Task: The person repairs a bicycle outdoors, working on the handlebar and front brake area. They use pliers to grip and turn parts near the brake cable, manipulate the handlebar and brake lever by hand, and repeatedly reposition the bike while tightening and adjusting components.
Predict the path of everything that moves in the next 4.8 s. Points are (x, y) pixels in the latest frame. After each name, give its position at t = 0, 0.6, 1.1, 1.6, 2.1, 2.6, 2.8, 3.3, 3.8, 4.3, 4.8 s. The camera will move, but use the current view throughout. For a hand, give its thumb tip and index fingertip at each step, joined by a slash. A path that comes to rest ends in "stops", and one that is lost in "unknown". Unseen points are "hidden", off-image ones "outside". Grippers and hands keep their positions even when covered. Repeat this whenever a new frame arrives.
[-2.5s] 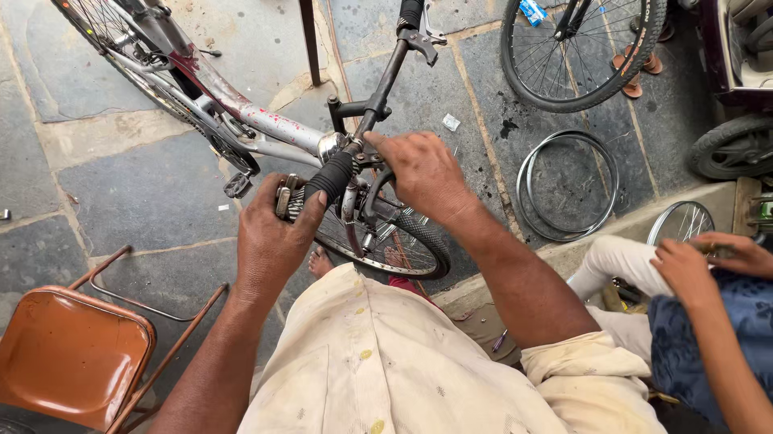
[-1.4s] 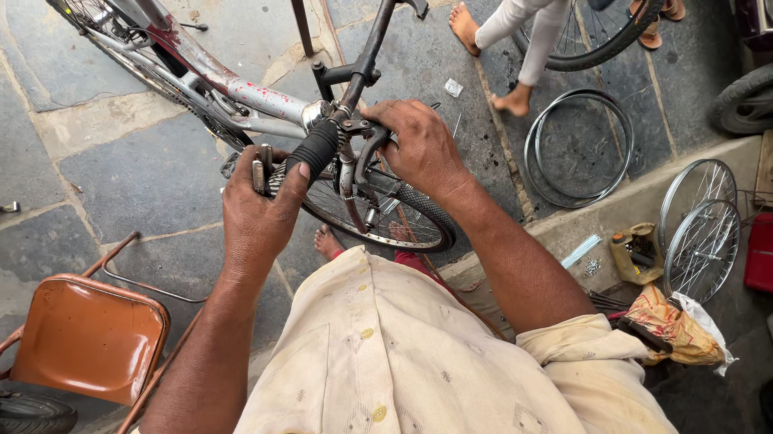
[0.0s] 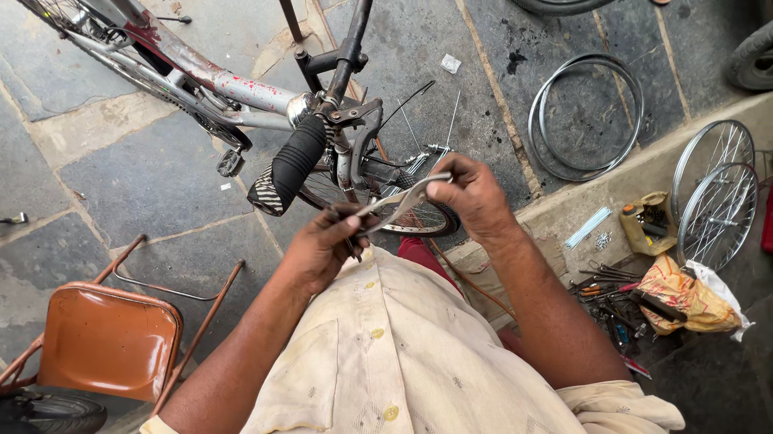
silver bicycle: (268, 99) (268, 99) (285, 121) (292, 119) (288, 116) (285, 113) (286, 109) (310, 92) (309, 104) (308, 126) (291, 123)
metal pliers: (393, 206) (445, 161) (399, 105) (386, 105) (381, 108) (380, 105) (435, 87) (571, 119) (462, 149) (408, 122) (383, 129)
left hand: (354, 216)/(362, 210) (364, 194)/(368, 187) (353, 138)/(354, 132) (357, 130)/(364, 123) (356, 129)/(362, 119) (363, 125)/(369, 117) (359, 129)/(366, 120) (373, 132)/(368, 115) (375, 137)/(375, 124) (375, 141)/(380, 132) (358, 142)/(362, 137)
right hand: (423, 189)/(424, 183) (440, 174)/(437, 182) (450, 110)/(407, 81) (427, 101)/(389, 76) (427, 118)/(390, 78) (432, 123)/(386, 88) (459, 133)/(426, 88) (588, 160)/(543, 113) (468, 166)/(457, 149) (457, 129)/(414, 100) (428, 145)/(390, 107)

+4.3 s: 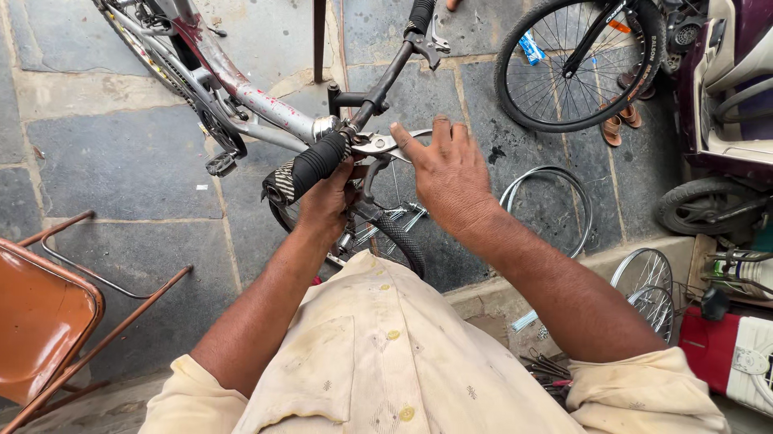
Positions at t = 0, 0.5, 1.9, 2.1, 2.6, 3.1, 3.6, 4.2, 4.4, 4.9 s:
silver bicycle: (290, 122) (274, 114) (297, 148) (317, 148) (317, 148) (287, 162) (292, 157) (280, 124) (287, 126) (294, 160)
metal pliers: (386, 143) (361, 142) (399, 162) (412, 158) (407, 150) (383, 156) (389, 153) (402, 122) (408, 142) (382, 163)
small metal spanner: hidden hidden hidden (392, 228) (372, 176) hidden hidden hidden hidden hidden
left hand: (351, 153)/(358, 149) (334, 151)/(339, 148) (362, 212)/(383, 202) (374, 207)/(400, 196) (373, 192)/(391, 196) (360, 170)/(369, 154) (367, 173)/(387, 168) (352, 156)/(371, 157) (355, 153)/(366, 155) (355, 173)/(372, 171)
right hand: (430, 164)/(397, 125) (400, 170)/(373, 125) (442, 167)/(442, 153) (456, 165)/(453, 149) (450, 153)/(448, 141) (417, 162)/(424, 145) (423, 160)/(426, 144) (411, 143)/(419, 146) (423, 161)/(419, 151) (424, 167)/(394, 136)

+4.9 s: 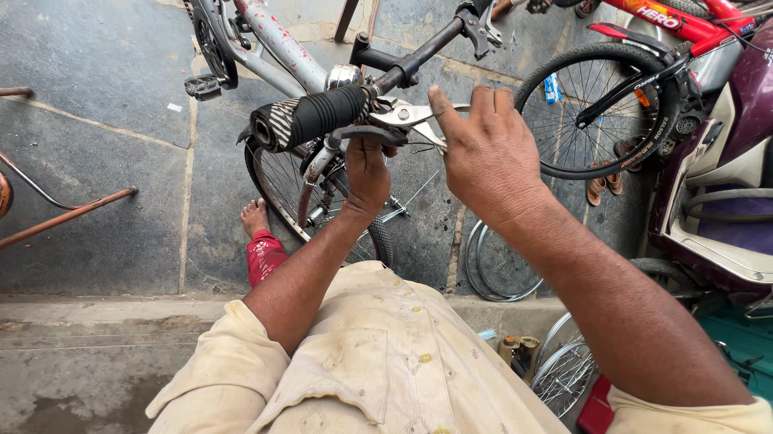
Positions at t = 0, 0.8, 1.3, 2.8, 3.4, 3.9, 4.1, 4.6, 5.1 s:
silver bicycle: (308, 69) (287, 85) (278, 81) (283, 81) (282, 92) (308, 167) stops
metal pliers: (413, 116) (397, 128) (377, 127) (388, 116) (398, 117) (403, 122) (409, 116) (396, 121) (394, 130)
left hand: (373, 119)/(392, 126) (361, 130)/(382, 132) (359, 128)/(378, 140) (355, 135)/(372, 165) (368, 140)/(388, 136) (371, 129)/(397, 135) (366, 130)/(389, 130) (362, 130)/(374, 105) (364, 130)/(393, 136)
right hand: (461, 137)/(439, 86) (429, 148)/(422, 106) (413, 157)/(405, 105) (434, 135)/(428, 97) (439, 128)/(432, 103) (444, 141)/(441, 123) (453, 135)/(449, 121) (441, 137)/(434, 118) (436, 147)/(428, 126)

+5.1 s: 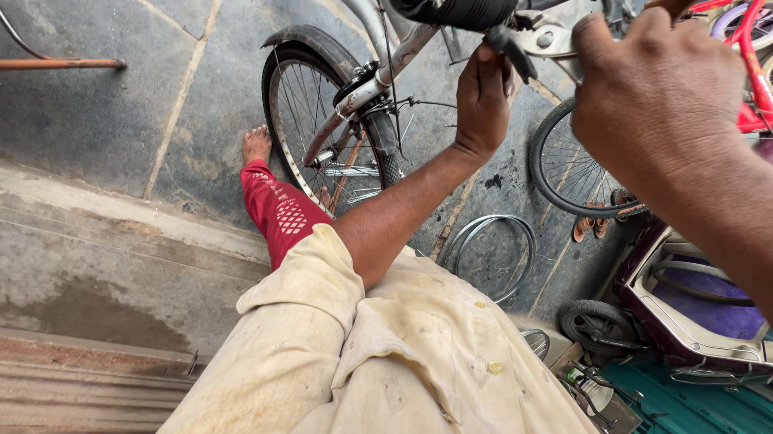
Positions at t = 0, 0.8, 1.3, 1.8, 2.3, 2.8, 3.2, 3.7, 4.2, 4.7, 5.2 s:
silver bicycle: (386, 70) outside outside outside outside outside outside outside outside outside outside
metal pliers: (556, 42) (538, 37) (568, 13) (481, 98) outside outside outside outside outside outside outside
small metal spanner: hidden (475, 97) outside hidden hidden hidden hidden hidden hidden hidden hidden
left hand: (488, 42)/(513, 65) (481, 78)/(495, 97) (279, 30)/(291, 12) outside outside outside outside outside outside outside outside
right hand: (603, 81)/(608, 48) (589, 68)/(598, 48) (630, 58)/outside (453, 99)/(434, 109) outside (555, 35)/(543, 2) outside (551, 44)/(538, 30) outside outside (383, 38)/(384, 25)

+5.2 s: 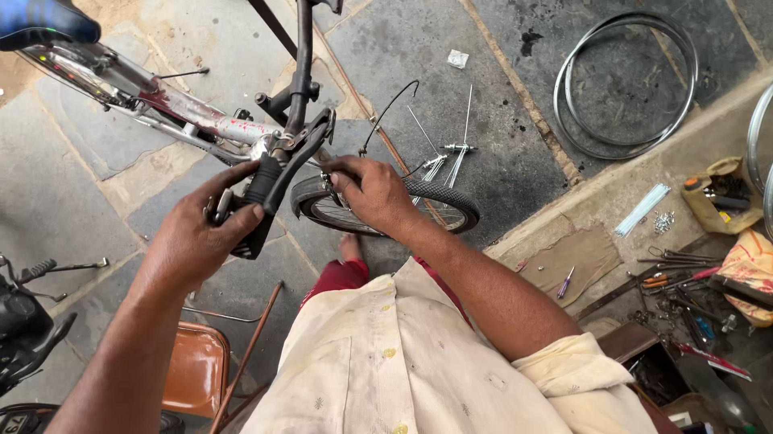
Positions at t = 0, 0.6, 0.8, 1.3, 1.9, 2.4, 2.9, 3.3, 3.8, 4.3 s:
silver bicycle: (236, 130) (194, 206) (194, 206) (194, 206) (247, 182) (247, 176) (246, 169) (242, 164) (239, 163) (231, 164)
metal pliers: (220, 207) (257, 283) (275, 268) (316, 215) (324, 197) (321, 193) (309, 186) (317, 175) (308, 205) (314, 190)
small metal spanner: hidden hidden (235, 254) (197, 170) (245, 134) (240, 138) (233, 130) (235, 133) (248, 138) (240, 140)
left hand: (257, 214)/(250, 167) (228, 249)/(250, 245) (236, 250)/(260, 242) (212, 187)/(220, 171) (270, 152)/(272, 146) (266, 150)/(269, 145) (267, 145)/(265, 139) (272, 146)/(267, 142) (266, 144)/(271, 141) (268, 145)/(268, 149)
right hand: (332, 180)/(328, 170) (271, 313)/(280, 266) (286, 295)/(294, 268) (319, 231)/(311, 216) (324, 213)/(307, 208) (320, 211)/(303, 201) (304, 207)/(323, 230) (328, 192)/(340, 183) (314, 230)/(294, 219) (322, 206)/(316, 227)

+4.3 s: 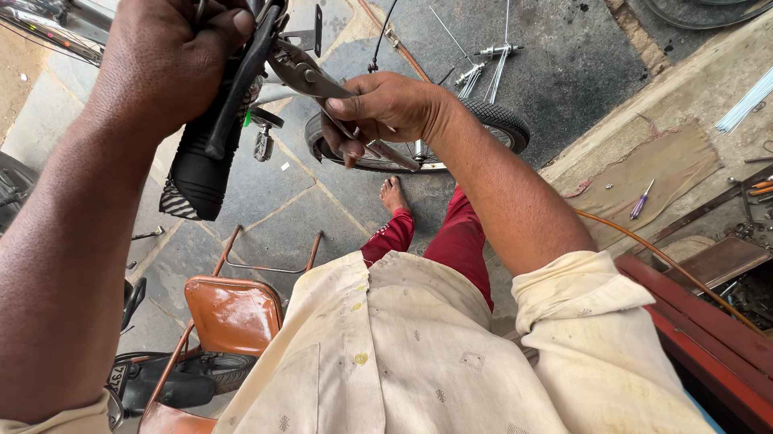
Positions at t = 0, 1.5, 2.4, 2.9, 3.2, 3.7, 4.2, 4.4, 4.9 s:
silver bicycle: (236, 90) (173, 54) (232, 76) (256, 84) (256, 84) (356, 127) (328, 137) (370, 137) (246, 87)
metal pliers: (320, 84) (316, 104) (301, 127) (479, 198) (532, 181) (607, 171) (625, 174) (582, 179) (495, 190)
small metal spanner: (201, 12) (211, 59) hidden hidden hidden hidden (579, 197) stops
purple-handled screwdriver: (641, 200) (641, 200) (641, 200) (641, 200) (641, 200) (641, 200) (618, 186) (562, 177) (453, 178)
left hand: (242, 18)/(244, 25) (226, 74)/(240, 36) unknown
right hand: (332, 103)/(334, 138) (323, 133)/(302, 133) (320, 160)/(312, 161) (460, 203)/(459, 195) (529, 173)/(515, 179) (607, 166)/(612, 170) (625, 173)/(634, 177) (577, 172)/(569, 175) (492, 201)/(503, 194)

